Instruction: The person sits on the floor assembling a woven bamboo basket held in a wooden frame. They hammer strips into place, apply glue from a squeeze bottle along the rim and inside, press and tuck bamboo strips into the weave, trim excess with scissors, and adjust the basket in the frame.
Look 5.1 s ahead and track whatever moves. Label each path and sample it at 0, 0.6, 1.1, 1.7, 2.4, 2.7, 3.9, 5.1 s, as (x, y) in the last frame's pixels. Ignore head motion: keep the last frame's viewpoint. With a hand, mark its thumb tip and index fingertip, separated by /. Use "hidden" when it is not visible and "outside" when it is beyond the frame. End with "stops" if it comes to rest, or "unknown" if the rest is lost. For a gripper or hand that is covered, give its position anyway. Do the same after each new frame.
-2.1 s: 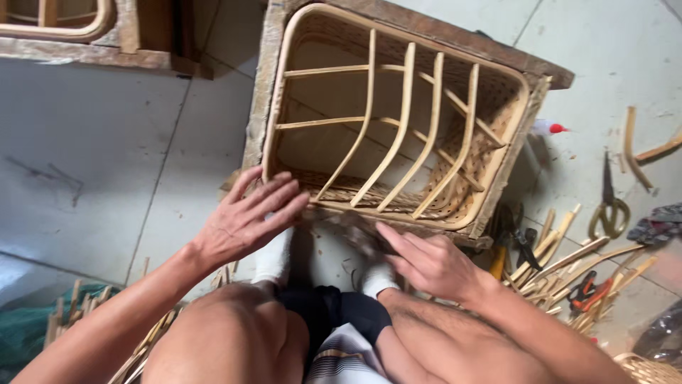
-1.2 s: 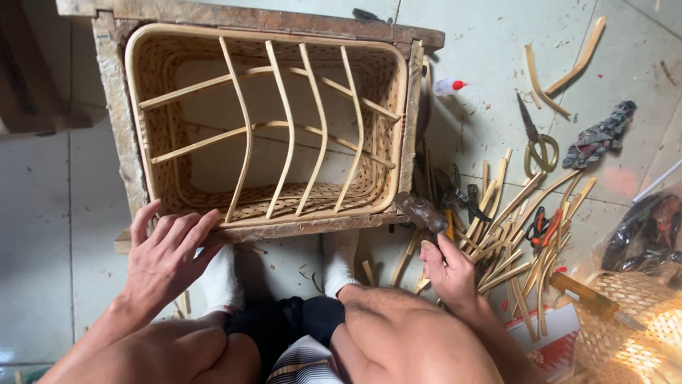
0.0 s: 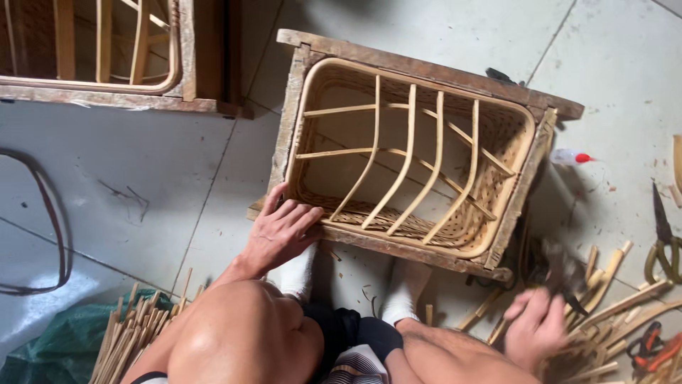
woven basket in wooden frame with thin bamboo braces: (410, 158) (385, 162) (387, 166) (412, 157) (416, 154) (418, 153) (413, 153) (377, 163)
dark metal hammer: (533, 283) (456, 308) (460, 302) (460, 302) hidden hidden hidden hidden
glue squeeze bottle with red cap: (569, 157) (569, 157) (569, 157) (626, 145) (442, 79) (440, 73) (438, 82) (617, 170)
left hand: (318, 230)/(320, 208) (310, 242)/(310, 221) (296, 238)/(289, 205) (327, 97)/(302, 74) (352, 91)/(327, 59) (354, 91)/(328, 56) (345, 94)/(321, 59) (382, 146)/(386, 96)
right hand: (532, 278)/(519, 292) (417, 358)/(418, 344) (595, 175)/(644, 169) (596, 149)/(618, 142) (441, 107)/(456, 63) (444, 100)/(456, 57) (441, 109)/(452, 69) (591, 166)/(632, 156)

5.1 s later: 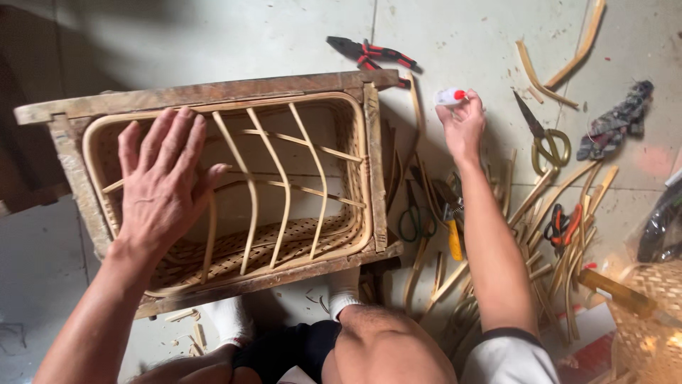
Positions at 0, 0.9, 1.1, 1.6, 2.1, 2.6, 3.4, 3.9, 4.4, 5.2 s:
woven basket in wooden frame with thin bamboo braces: (229, 187) (229, 189) (247, 184) (271, 172) (280, 167) (275, 164) (252, 173) (254, 173) (260, 170) (266, 170)
dark metal hammer: hidden hidden (385, 275) (465, 239) (259, 97) (346, 92) (422, 119) (431, 188) (416, 261) (374, 274)
left hand: (225, 168)/(200, 117) (215, 158)/(189, 114) (193, 124)/(172, 88) (180, 31)/(168, 89) (184, 25)/(183, 83) (183, 21)/(177, 81) (213, 290)/(196, 259) (215, 287)/(196, 260) (218, 286)/(199, 265) (147, 260)/(136, 240)
right hand: (435, 99)/(462, 77) (419, 261)/(422, 251) (370, 289)/(375, 286) (464, 263)/(459, 252) (280, 122)/(271, 87) (347, 118)/(347, 96) (415, 128)/(410, 122) (422, 205)/(419, 194) (380, 330)/(377, 315) (372, 311)/(366, 294)

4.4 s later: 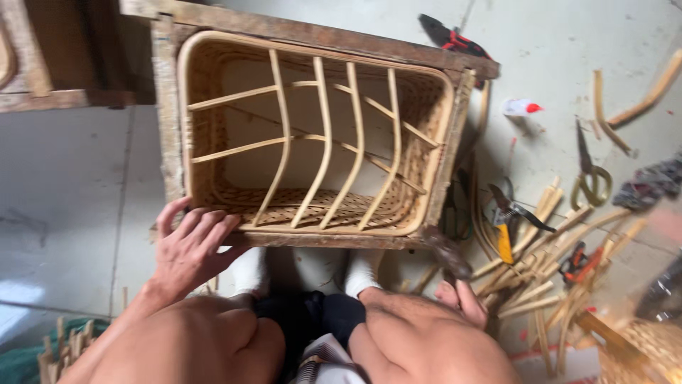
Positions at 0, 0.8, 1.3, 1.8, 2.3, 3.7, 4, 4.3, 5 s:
woven basket in wooden frame with thin bamboo braces: (312, 137) (317, 138) (282, 149) (321, 131) (322, 127) (319, 128) (317, 128) stops
dark metal hammer: (448, 265) (399, 267) stops
glue squeeze bottle with red cap: (520, 108) (520, 108) (525, 108) (467, 93) (307, 46) (339, 47) (358, 50) (377, 57) (408, 66)
left hand: (247, 239)/(236, 215) (183, 196)/(173, 175) (164, 202)/(158, 180) (212, 75)/(153, 26) (237, 62)/(199, 34) (234, 65)/(195, 31) (234, 64)/(195, 30) (229, 65)/(189, 29) (218, 68)/(183, 38)
right hand: (402, 321)/(401, 306) (396, 302)/(393, 283) (507, 90)/(542, 84) (453, 108)/(467, 87) (336, 75)/(336, 25) (364, 73)/(367, 32) (384, 77)/(387, 35) (398, 86)/(404, 41) (421, 93)/(430, 52)

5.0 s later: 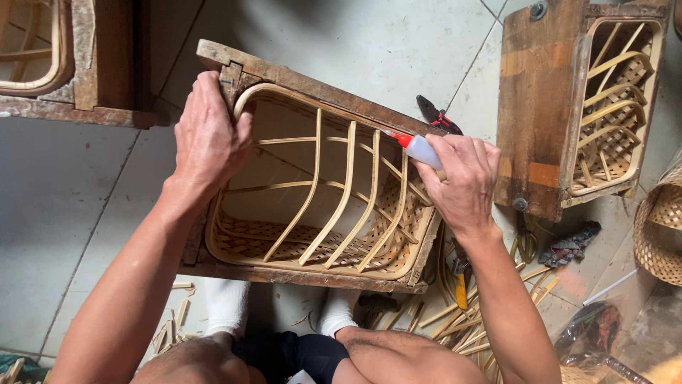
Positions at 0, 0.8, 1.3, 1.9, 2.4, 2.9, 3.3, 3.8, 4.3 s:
woven basket in wooden frame with thin bamboo braces: (322, 179) (317, 181) (313, 184) (306, 186) (301, 187) (301, 186) (302, 186) (306, 189) (309, 192)
glue squeeze bottle with red cap: (419, 148) (435, 155) (457, 168) (466, 176) (464, 179) (446, 230) (425, 235) (415, 257) (415, 250)
left hand: (246, 112)/(220, 82) (232, 112)/(198, 73) (217, 117)/(192, 88) (201, 118)/(181, 95) (196, 119)/(175, 93) (195, 118)/(176, 95) (202, 118)/(177, 95) (219, 110)/(187, 94) (239, 239)/(213, 216)
right hand: (416, 164)/(429, 137) (431, 167)/(444, 144) (455, 180)/(469, 159) (464, 189)/(478, 167) (459, 191)/(475, 172) (442, 235)/(437, 231) (428, 236)/(420, 238) (419, 257)/(410, 257) (413, 253)/(409, 245)

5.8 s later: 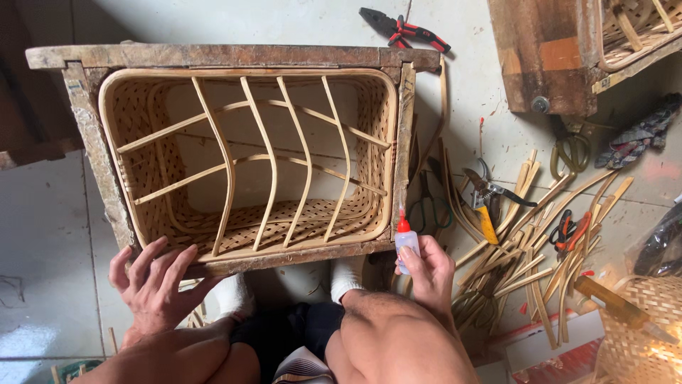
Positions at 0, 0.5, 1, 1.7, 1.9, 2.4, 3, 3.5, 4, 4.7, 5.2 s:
woven basket in wooden frame with thin bamboo braces: (254, 160) (253, 161) (255, 156) (277, 110) (281, 107) (292, 102) (295, 97) (295, 94) (295, 86) stops
glue squeeze bottle with red cap: (406, 243) (399, 238) (409, 267) (397, 212) (393, 210) (370, 212) (354, 209) (320, 208) (291, 205) (249, 200) (235, 118)
left hand: (219, 269)/(193, 248) (220, 269)/(193, 248) (219, 264)/(194, 247) (166, 210)/(99, 178) (169, 204)/(134, 168) (175, 201)/(145, 170) (178, 200)/(144, 169) (186, 204)/(152, 168) (185, 203)/(161, 167) (184, 198)/(162, 163) (165, 183)/(162, 158)
right hand: (404, 249)/(400, 250) (398, 241)/(396, 247) (406, 270)/(405, 265) (400, 226)/(401, 197) (400, 223)/(398, 196) (374, 223)/(374, 195) (358, 219)/(352, 191) (328, 217)/(320, 191) (297, 215)/(288, 188) (259, 209)/(244, 183) (256, 124)/(226, 96)

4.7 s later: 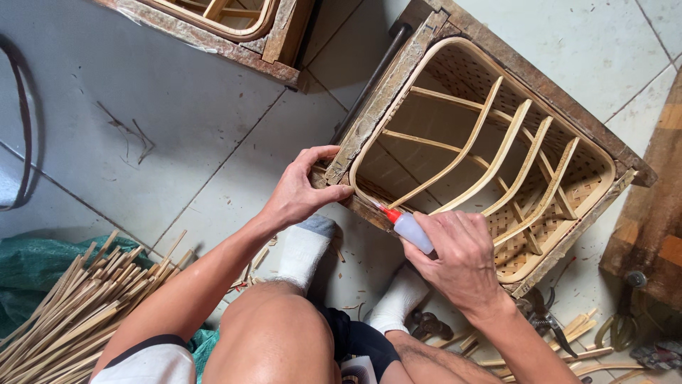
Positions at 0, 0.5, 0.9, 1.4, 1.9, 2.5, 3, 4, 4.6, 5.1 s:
woven basket in wooden frame with wide bamboo braces: (213, 27) (213, 27) (213, 27) (213, 27) (213, 27) (213, 27) (213, 27) outside outside outside
glue squeeze bottle with red cap: (409, 229) (442, 165) (403, 127) (426, 97) (429, 86) (454, 54) (456, 43) (607, 137) (520, 115) (523, 112)
left hand: (348, 191)/(340, 151) (347, 172)/(344, 148) (347, 173)/(342, 148) (347, 175)/(343, 151) (346, 176)/(342, 152) (345, 177)/(341, 153) (344, 178)/(341, 154) (199, 18)/(170, 13) outside outside
right hand: (408, 240)/(418, 216) (452, 179)/(454, 149) (425, 121)/(404, 101) (442, 80)/(428, 69) (452, 76)/(435, 60) (475, 39)/(466, 27) (481, 29)/(469, 16) (585, 149)/(610, 129) (508, 135)/(539, 101) (516, 127)/(542, 97)

